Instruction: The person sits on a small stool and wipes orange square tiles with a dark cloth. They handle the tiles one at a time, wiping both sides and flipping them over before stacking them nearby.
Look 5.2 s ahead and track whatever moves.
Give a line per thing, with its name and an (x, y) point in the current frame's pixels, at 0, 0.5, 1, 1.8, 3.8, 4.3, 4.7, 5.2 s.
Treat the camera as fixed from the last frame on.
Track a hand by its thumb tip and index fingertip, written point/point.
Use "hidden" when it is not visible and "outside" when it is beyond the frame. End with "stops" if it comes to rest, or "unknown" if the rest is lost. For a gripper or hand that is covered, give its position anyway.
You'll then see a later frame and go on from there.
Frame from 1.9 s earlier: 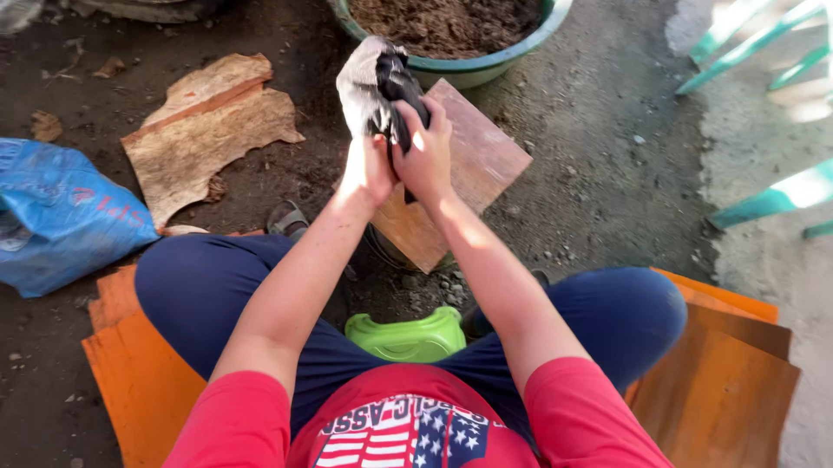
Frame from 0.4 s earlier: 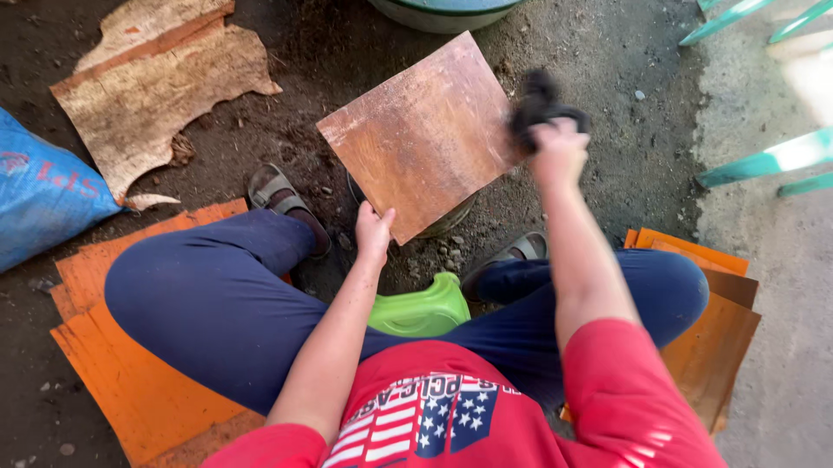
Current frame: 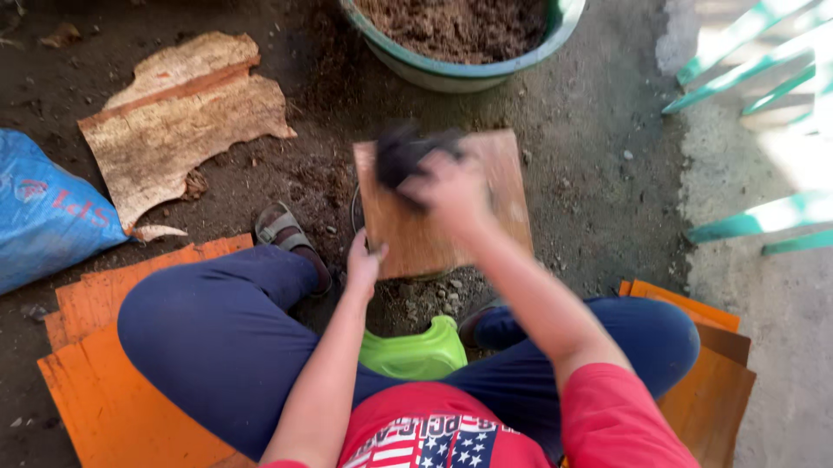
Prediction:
dark cloth: (410, 159) (557, 146) (519, 168) (439, 123) (540, 129) (495, 150) (496, 126) (506, 134)
small orange tile with a worn brown side: (445, 205) (456, 214) (434, 209) (451, 198) (415, 180) (404, 204) stops
left hand: (383, 246)/(377, 230) (391, 248)/(383, 233) (386, 249)/(379, 237) (394, 258)/(390, 250) (350, 216)/(345, 214) (352, 238)/(344, 232) (344, 210)/(348, 217) (343, 215)/(345, 226)
right hand: (432, 198)/(424, 184) (531, 143)/(536, 138) (511, 210)/(506, 197) (439, 156)/(423, 145) (528, 169)/(544, 161) (480, 182)/(470, 171) (484, 160)/(490, 155) (491, 171)/(487, 154)

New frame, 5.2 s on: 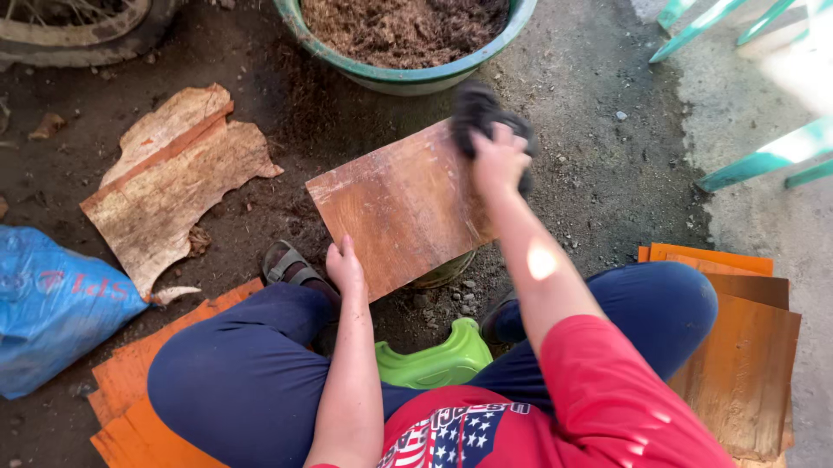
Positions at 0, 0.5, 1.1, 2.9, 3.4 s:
dark cloth: (487, 124) (366, 206) (488, 147) (434, 199) (434, 199)
small orange tile with a worn brown side: (406, 208) (390, 182) (248, 132) (755, 379) (755, 379)
large orange tile with a dull strip: (150, 439) (150, 439) (150, 439) (150, 439) outside
left hand: (344, 236)/(349, 246) (325, 235)/(332, 242) (209, 240)/(220, 251) (151, 386)/(117, 386) outside
right hand: (480, 163)/(473, 147) (390, 241)/(375, 221) (497, 184)/(491, 160) (742, 306)/(754, 295) (472, 155)/(465, 133)

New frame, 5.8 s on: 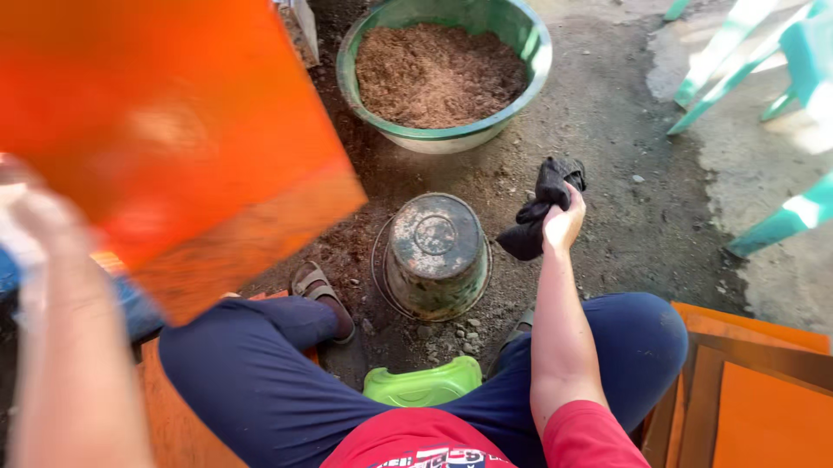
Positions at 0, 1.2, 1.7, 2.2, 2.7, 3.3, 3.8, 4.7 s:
dark cloth: (541, 208) (531, 219) (396, 282) (404, 280) (515, 209) (527, 223) (389, 277) (467, 185)
large orange tile with a dull strip: hidden (420, 248) (421, 229) (418, 231) (433, 235) (449, 234) (440, 250) (431, 268)
right hand: (557, 199)/(565, 178) (536, 239)/(529, 214) (386, 303)/(375, 287) (401, 311)/(389, 296) (517, 234)/(507, 217) (531, 252)/(519, 227) (390, 300)/(379, 286) (460, 203)/(450, 197)

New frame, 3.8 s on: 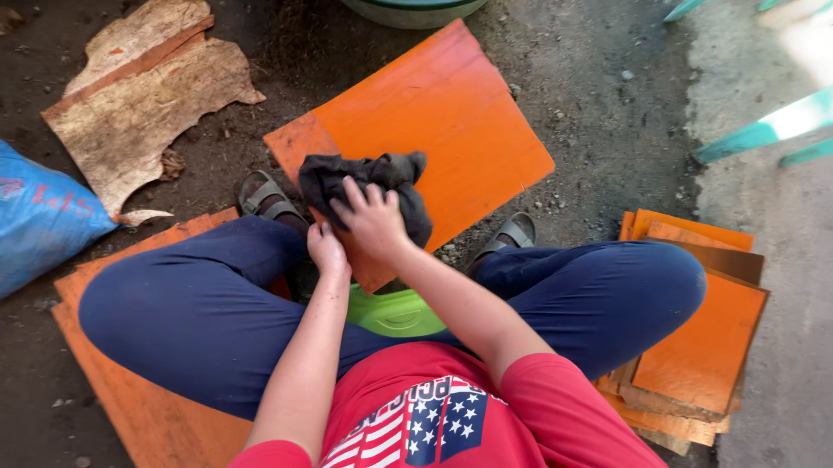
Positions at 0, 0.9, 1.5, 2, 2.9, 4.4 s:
dark cloth: (367, 189) (460, 74) (451, 79) (489, 27) outside (495, 146)
large orange tile with a dull strip: (414, 149) (403, 171) (404, 174) (422, 166) (434, 158) (418, 141)
left hand: (324, 215)/(331, 213) (305, 170)/(302, 181) (311, 153)/(306, 162) (293, 150)/(306, 162) (336, 180)/(335, 179) (326, 178)/(330, 175)
right hand: (364, 212)/(349, 196) (442, 93)/(430, 83) (437, 102)/(423, 88) (492, 60)/(478, 39) (334, 13)/outside (476, 175)/(468, 156)

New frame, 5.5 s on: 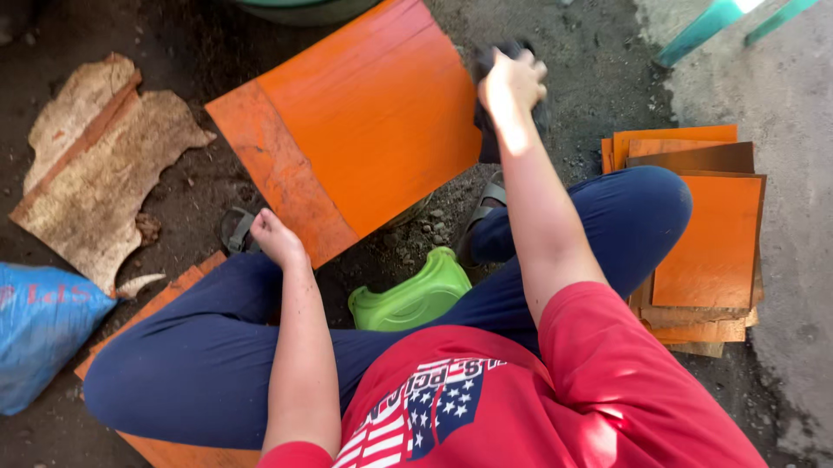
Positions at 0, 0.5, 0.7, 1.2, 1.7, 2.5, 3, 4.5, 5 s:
dark cloth: (501, 91) (329, 109) (436, 28) (319, 183) (531, 63) (493, 93) (502, 88) hidden outside
large orange tile with a dull strip: (351, 127) (370, 130) (361, 137) (378, 125) (369, 123) (332, 54) (346, 48) (372, 24) (337, 35)
left hand: (262, 206)/(269, 206) (280, 205)/(287, 204) (286, 202)/(294, 203) (245, 225)/(277, 193) (259, 195)/(256, 197) (181, 136)/(187, 135) (197, 111)/(195, 98) (249, 73)/(250, 80) (192, 88)/(197, 91)
right hand: (484, 75)/(483, 56) (329, 136)/(305, 118) (407, 49)/(393, 13) (312, 214)/(284, 198) (513, 79)/(494, 71) (489, 73)/(487, 41) (499, 39)/(508, 9) unknown

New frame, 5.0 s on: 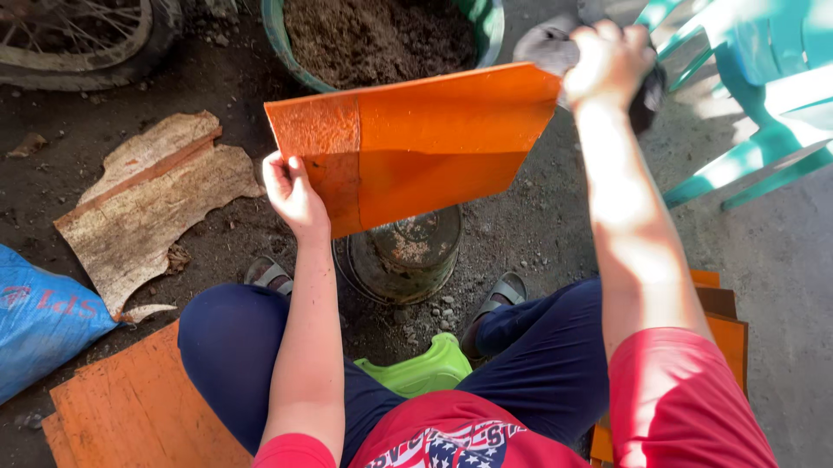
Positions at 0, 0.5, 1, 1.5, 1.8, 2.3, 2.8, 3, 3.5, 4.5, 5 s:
dark cloth: (586, 65) (524, 156) (617, 56) (621, 54) (617, 56) (620, 100) (478, 232) (512, 226) (528, 235) (344, 228) (462, 193)
large orange tile with a dull strip: (410, 146) (402, 146) (453, 90) (452, 122) (456, 136) (458, 121) (426, 128) (462, 139) (385, 219) (404, 216) (398, 223)
left hand: (289, 160)/(292, 163) (276, 172)/(278, 174) (306, 181)/(300, 171) (304, 168)/(253, 173) (498, 58)/outside (450, 39)/(421, 28) (413, 75)/(401, 40) (447, 103)/(438, 86) (300, 236)/(312, 229) (314, 263)/(326, 260) (322, 270)/(326, 267)
right hand: (577, 56)/(576, 38) (534, 128)/(534, 111) (649, 27)/(656, 1) (565, 37)/(553, 17) (558, 38)/(537, 18) (627, 81)/(653, 60) (494, 195)/(495, 190) (527, 203)/(537, 190) (539, 222)/(547, 208) (349, 251)/(344, 215) (460, 220)/(451, 196)

